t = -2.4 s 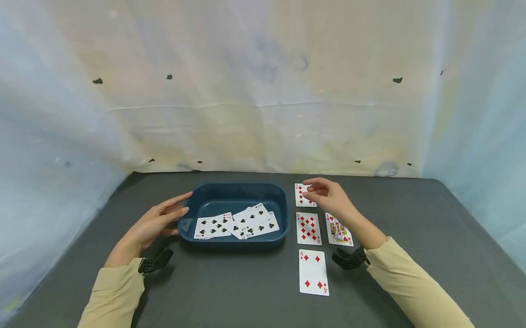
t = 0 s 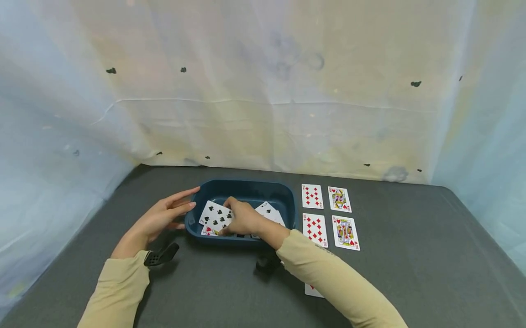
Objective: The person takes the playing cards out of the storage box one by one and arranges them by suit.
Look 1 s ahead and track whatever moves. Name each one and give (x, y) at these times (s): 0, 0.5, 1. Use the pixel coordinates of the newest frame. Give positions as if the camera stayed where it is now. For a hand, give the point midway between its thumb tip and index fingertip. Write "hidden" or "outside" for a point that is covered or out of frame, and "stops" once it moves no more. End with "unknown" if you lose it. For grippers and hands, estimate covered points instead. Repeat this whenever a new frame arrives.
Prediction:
jack of hearts card: (214, 231) (234, 231) (264, 210)
right hand: (216, 222) (232, 222) (257, 209)

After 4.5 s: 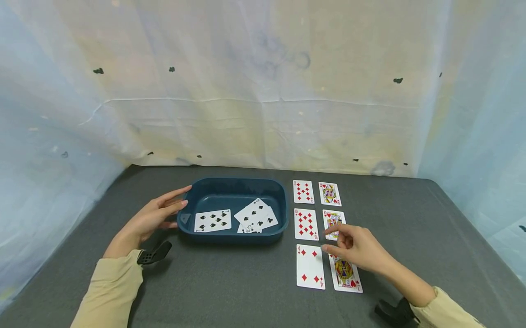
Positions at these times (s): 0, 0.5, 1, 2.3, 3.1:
three of spades card: (251, 212) (251, 212) (251, 212) (249, 215) (258, 193)
right hand: (320, 243) (268, 202) (239, 205) (242, 212) (248, 189)

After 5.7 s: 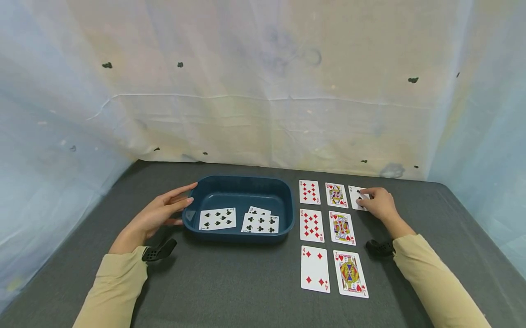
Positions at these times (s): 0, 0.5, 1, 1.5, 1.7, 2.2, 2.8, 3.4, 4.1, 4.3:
seven of spades card: (218, 219) (218, 219) (218, 219) (218, 219) (218, 219) (218, 219) (217, 218) (219, 219) (240, 199) (251, 199)
right hand: (358, 197) (343, 184) (309, 178) (265, 178) (248, 183) (221, 196) (213, 216) (218, 218) (235, 188) (245, 189)

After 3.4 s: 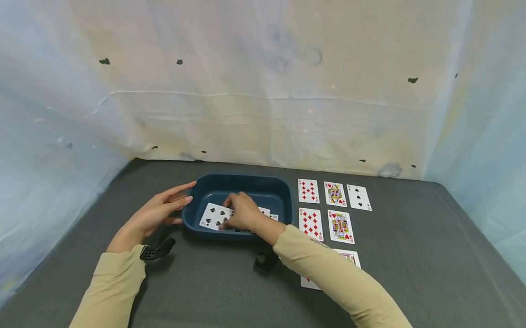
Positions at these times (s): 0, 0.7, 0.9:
seven of spades card: (218, 218) (239, 198) (251, 198)
right hand: (217, 217) (235, 187) (245, 188)

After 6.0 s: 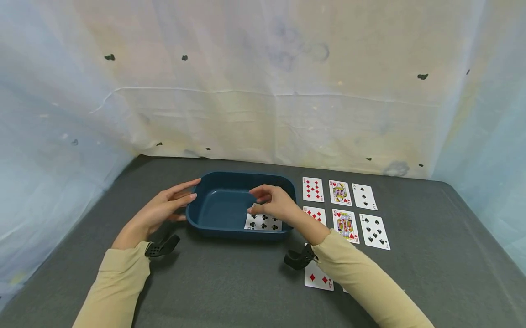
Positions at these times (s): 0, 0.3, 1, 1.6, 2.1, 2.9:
six of clubs card: (264, 221) (263, 221) (262, 220) (253, 208) (262, 194) (303, 182)
right hand: (246, 203) (246, 213) (251, 220) (252, 196) (263, 185) (303, 175)

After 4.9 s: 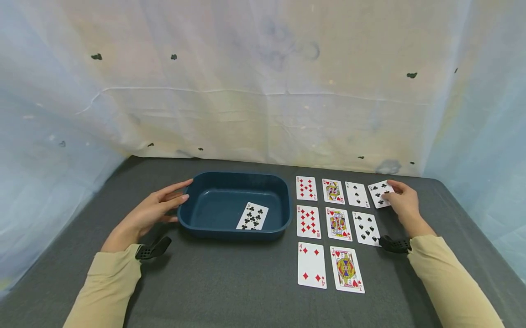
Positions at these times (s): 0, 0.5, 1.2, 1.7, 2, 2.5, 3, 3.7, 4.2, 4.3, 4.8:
right hand: (385, 189) (384, 195) (364, 178) (335, 177) (316, 178) (283, 176) (253, 181) (245, 208) (248, 217) (247, 217) (237, 212)

